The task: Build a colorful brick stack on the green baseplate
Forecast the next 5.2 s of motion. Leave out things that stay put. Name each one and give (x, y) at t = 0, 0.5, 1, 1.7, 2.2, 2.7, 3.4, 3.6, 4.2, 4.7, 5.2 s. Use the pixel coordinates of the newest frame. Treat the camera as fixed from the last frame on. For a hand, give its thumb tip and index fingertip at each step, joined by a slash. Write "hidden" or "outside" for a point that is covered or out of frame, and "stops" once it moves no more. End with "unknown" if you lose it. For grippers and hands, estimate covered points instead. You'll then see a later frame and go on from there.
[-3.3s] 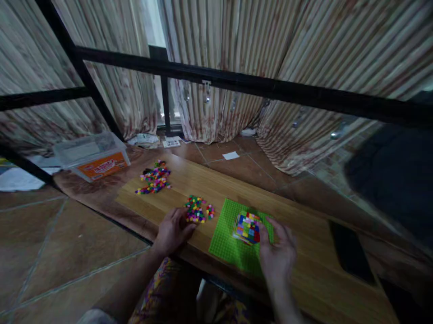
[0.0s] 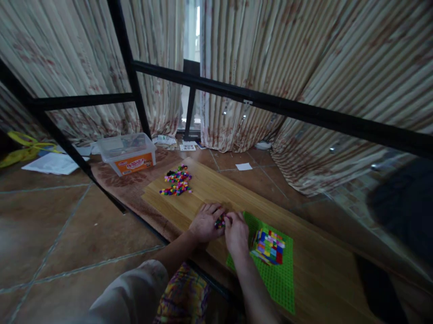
small pink brick: (225, 217) (273, 256) (276, 243) (273, 241) (273, 241) hidden hidden hidden hidden hidden hidden
small light pink brick: hidden hidden hidden hidden hidden hidden hidden hidden (226, 219) (229, 241) (240, 305)
left hand: (225, 228)/(227, 212) (225, 227)/(227, 212) (225, 226)/(227, 212) (226, 227)/(227, 212) (226, 228)/(227, 212) (226, 229)/(227, 212) (224, 229)/(227, 212) (223, 229)/(226, 210) (224, 225)/(226, 208) (222, 240)/(221, 245) (246, 306)/(227, 317)
right hand: (228, 217)/(223, 218) (279, 264)/(273, 256) (282, 247)/(277, 245) (279, 242)/(280, 234) (278, 243)/(280, 234) (302, 260)/(301, 254) (229, 218)/(221, 212) (228, 219)/(221, 214) (231, 218)/(226, 218) (234, 249)/(226, 247) (239, 311)/(230, 308)

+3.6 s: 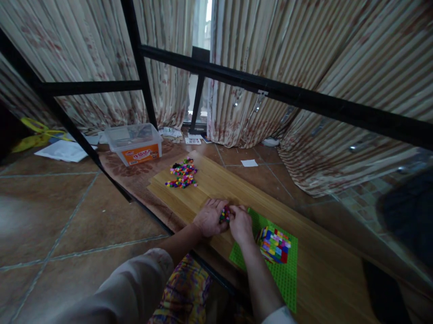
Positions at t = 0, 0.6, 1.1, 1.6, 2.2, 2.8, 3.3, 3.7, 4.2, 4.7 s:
small light pink brick: hidden (231, 214) (234, 237) (243, 299) (300, 289) (285, 242) (284, 241) (289, 242) stops
left hand: (228, 224)/(231, 206) (230, 220)/(232, 204) (227, 235)/(226, 240) (250, 301)/(230, 310) (238, 268)/(229, 270) (233, 266)/(227, 270) stops
right hand: (232, 214)/(226, 209) (236, 214)/(231, 214) (239, 244)/(231, 242) (242, 305)/(233, 301) (305, 294)/(298, 283) (291, 246)/(288, 245) (288, 247)/(290, 245) (292, 247)/(290, 241) (292, 250)/(290, 243) (290, 245)/(290, 240)

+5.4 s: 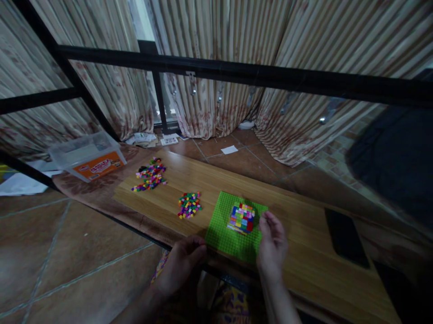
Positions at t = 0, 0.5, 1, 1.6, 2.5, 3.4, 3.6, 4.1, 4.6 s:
small red brick: hidden (223, 245) (231, 260) (254, 218) (255, 213) (254, 214) (254, 214) hidden hidden
left hand: (208, 247)/(207, 249) (226, 248)/(232, 242) (230, 263)/(233, 238) (187, 224)/(189, 223) (186, 220)/(188, 218) (186, 220)/(188, 218) (186, 221)/(188, 218) (184, 223)/(189, 220) (173, 222)/(176, 221)
right hand: (262, 218)/(264, 214) (234, 257)/(229, 244) (237, 266)/(232, 257) (256, 221)/(254, 217) (257, 216)/(259, 208) (255, 217)/(256, 207) (255, 217)/(256, 207) (270, 223)/(275, 213) (193, 234)/(189, 233)

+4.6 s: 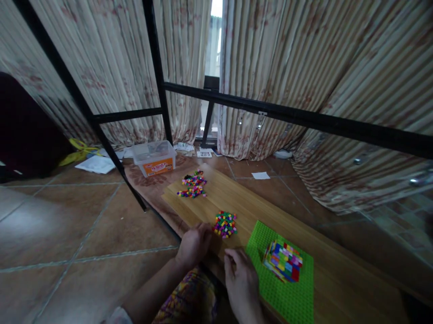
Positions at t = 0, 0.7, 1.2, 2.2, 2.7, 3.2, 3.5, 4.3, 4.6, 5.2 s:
small building brick: hidden hidden (240, 233) (289, 283) (308, 275) (299, 265) (299, 263) (299, 265) (299, 266) hidden
left hand: (209, 235)/(211, 235) (215, 222)/(218, 220) (211, 213)/(217, 204) (210, 209)/(216, 204) stops
right hand: (229, 255)/(224, 253) (239, 233)/(235, 228) (241, 237)/(237, 231) (291, 292)/(285, 279) (314, 283)/(307, 275) (301, 269)/(298, 263) (301, 269)/(303, 265) (303, 270)/(304, 267) (303, 270)/(303, 266) (314, 276)/(315, 272)

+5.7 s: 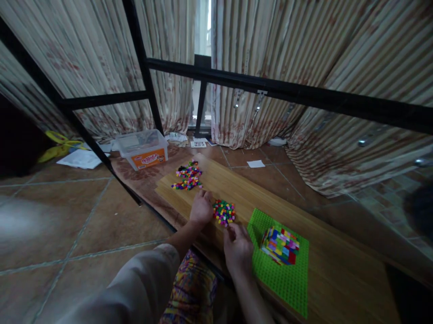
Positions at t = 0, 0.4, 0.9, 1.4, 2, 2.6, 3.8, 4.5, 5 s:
small building brick: hidden (229, 224) (268, 250) (293, 241) (289, 242) (297, 243) (295, 242) hidden hidden
right hand: (227, 228)/(226, 225) (227, 223)/(226, 225) (270, 259)/(268, 253) (300, 253)/(290, 244) (290, 247)/(287, 241) (301, 251)/(299, 245) (296, 247)/(300, 236) (278, 256)/(295, 232) (250, 249)/(248, 241)

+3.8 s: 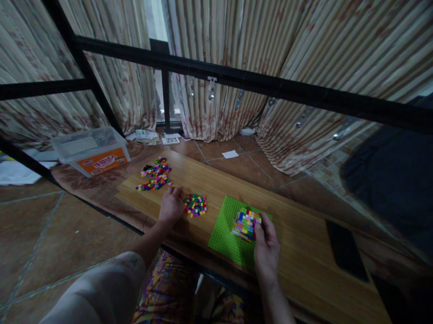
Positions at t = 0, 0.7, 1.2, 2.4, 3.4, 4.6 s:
small pink brick: hidden hidden hidden (206, 209) (261, 224) (254, 221)
right hand: (259, 225)/(263, 214) (246, 237)/(260, 212) (219, 237)/(218, 229) (210, 214)/(203, 211) (264, 229)/(261, 222) (256, 229)/(254, 225)

